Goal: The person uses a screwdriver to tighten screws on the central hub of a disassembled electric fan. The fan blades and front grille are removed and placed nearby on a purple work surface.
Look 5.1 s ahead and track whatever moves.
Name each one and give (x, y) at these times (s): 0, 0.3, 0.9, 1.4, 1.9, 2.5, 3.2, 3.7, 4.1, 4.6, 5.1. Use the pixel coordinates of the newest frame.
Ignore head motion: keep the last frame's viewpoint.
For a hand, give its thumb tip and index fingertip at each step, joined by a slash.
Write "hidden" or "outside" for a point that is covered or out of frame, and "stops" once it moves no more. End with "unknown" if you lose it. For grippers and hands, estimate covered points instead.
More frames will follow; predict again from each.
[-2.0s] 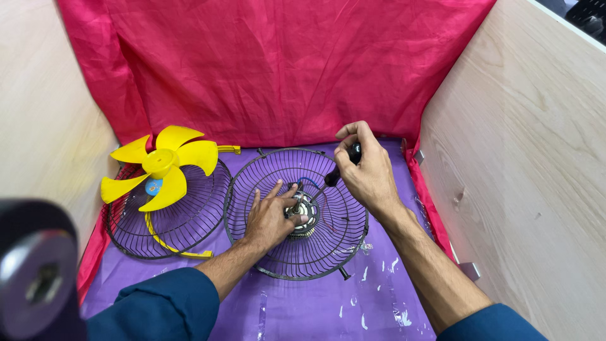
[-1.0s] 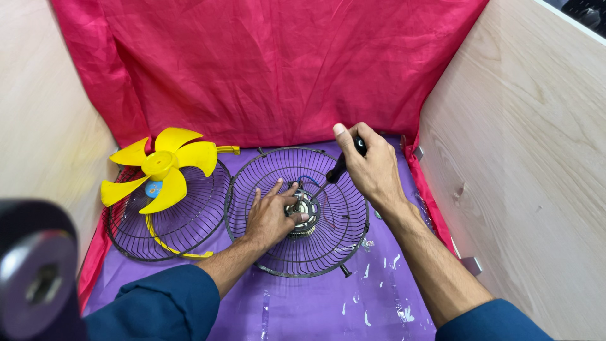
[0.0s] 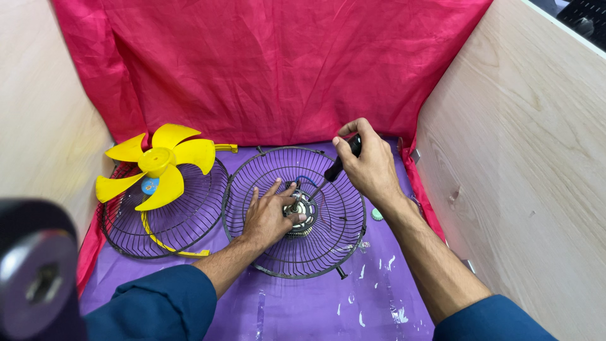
right hand: (339, 142)/(346, 139) (343, 137)/(355, 143) (328, 151)/(333, 134) (325, 161)/(330, 150) (334, 146)/(342, 140) (340, 146)/(347, 137) (331, 136)/(341, 151) (344, 135)/(350, 132) (335, 137)/(347, 144) (334, 130)/(336, 136) (330, 147)/(328, 131)

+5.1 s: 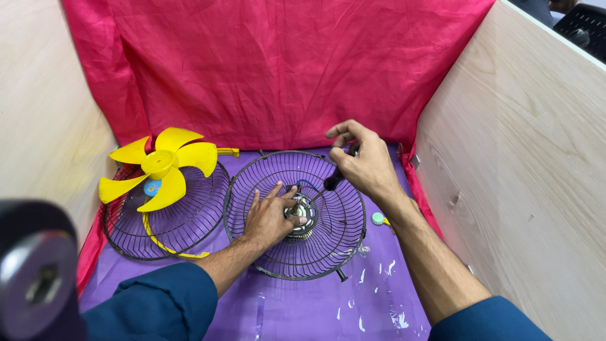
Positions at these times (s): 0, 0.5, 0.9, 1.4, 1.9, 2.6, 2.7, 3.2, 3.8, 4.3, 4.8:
right hand: (332, 150)/(329, 135) (327, 154)/(332, 132) (330, 140)/(337, 129) (320, 149)/(340, 139) (319, 141)/(338, 135) (344, 128)/(338, 147) (350, 130)/(341, 145) (328, 140)/(342, 146) (328, 138)/(344, 145) (323, 132)/(339, 129) (327, 136)/(345, 117)

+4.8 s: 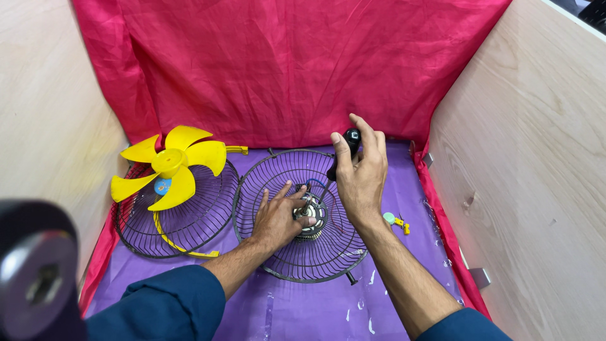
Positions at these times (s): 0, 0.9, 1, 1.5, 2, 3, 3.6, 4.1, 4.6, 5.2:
right hand: (333, 133)/(352, 113) (332, 139)/(343, 122) (334, 137)/(347, 111) (334, 137)/(344, 119) (339, 137)/(354, 120) (338, 132)/(349, 112) (342, 137)/(349, 122) (330, 130)/(342, 127) (342, 137)/(353, 126) (337, 129)/(340, 114)

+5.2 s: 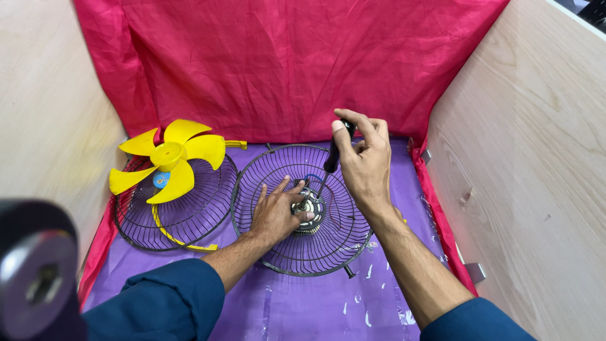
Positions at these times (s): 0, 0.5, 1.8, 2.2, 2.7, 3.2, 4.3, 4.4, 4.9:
right hand: (337, 123)/(340, 109) (338, 131)/(346, 116) (348, 127)/(353, 111) (344, 126)/(343, 117) (340, 127)/(356, 120) (341, 129)/(345, 114) (342, 130)/(349, 119) (347, 132)/(354, 118) (339, 122)/(350, 117)

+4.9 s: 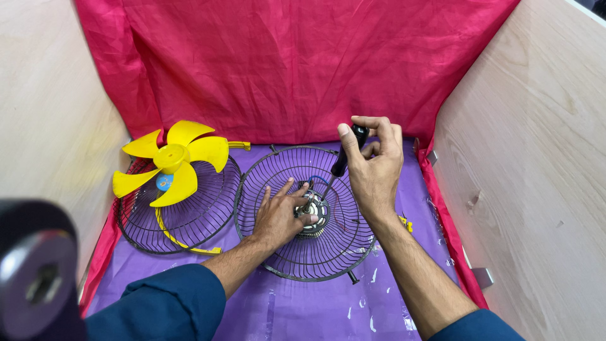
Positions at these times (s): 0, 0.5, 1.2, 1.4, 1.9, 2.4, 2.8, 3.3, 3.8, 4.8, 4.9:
right hand: (342, 126)/(354, 121) (343, 134)/(352, 119) (335, 131)/(350, 117) (348, 134)/(359, 112) (345, 134)/(348, 117) (342, 128)/(352, 123) (344, 130)/(351, 123) (355, 128)/(359, 118) (339, 122)/(354, 117) (345, 126)/(354, 120) (344, 124)/(351, 114)

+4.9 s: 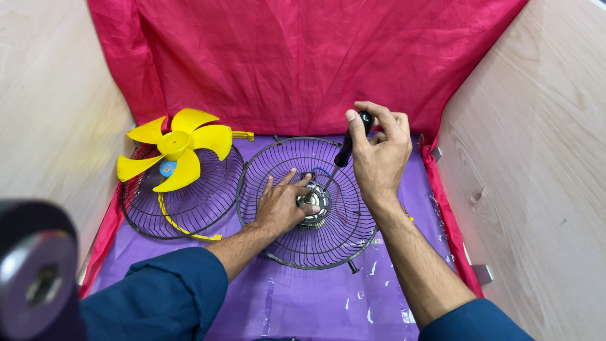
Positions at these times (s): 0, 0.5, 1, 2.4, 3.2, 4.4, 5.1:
right hand: (351, 113)/(359, 104) (360, 114)/(367, 108) (371, 119)/(368, 107) (372, 121)/(367, 113) (355, 110)/(367, 103) (356, 119)/(364, 107) (353, 116)/(363, 106)

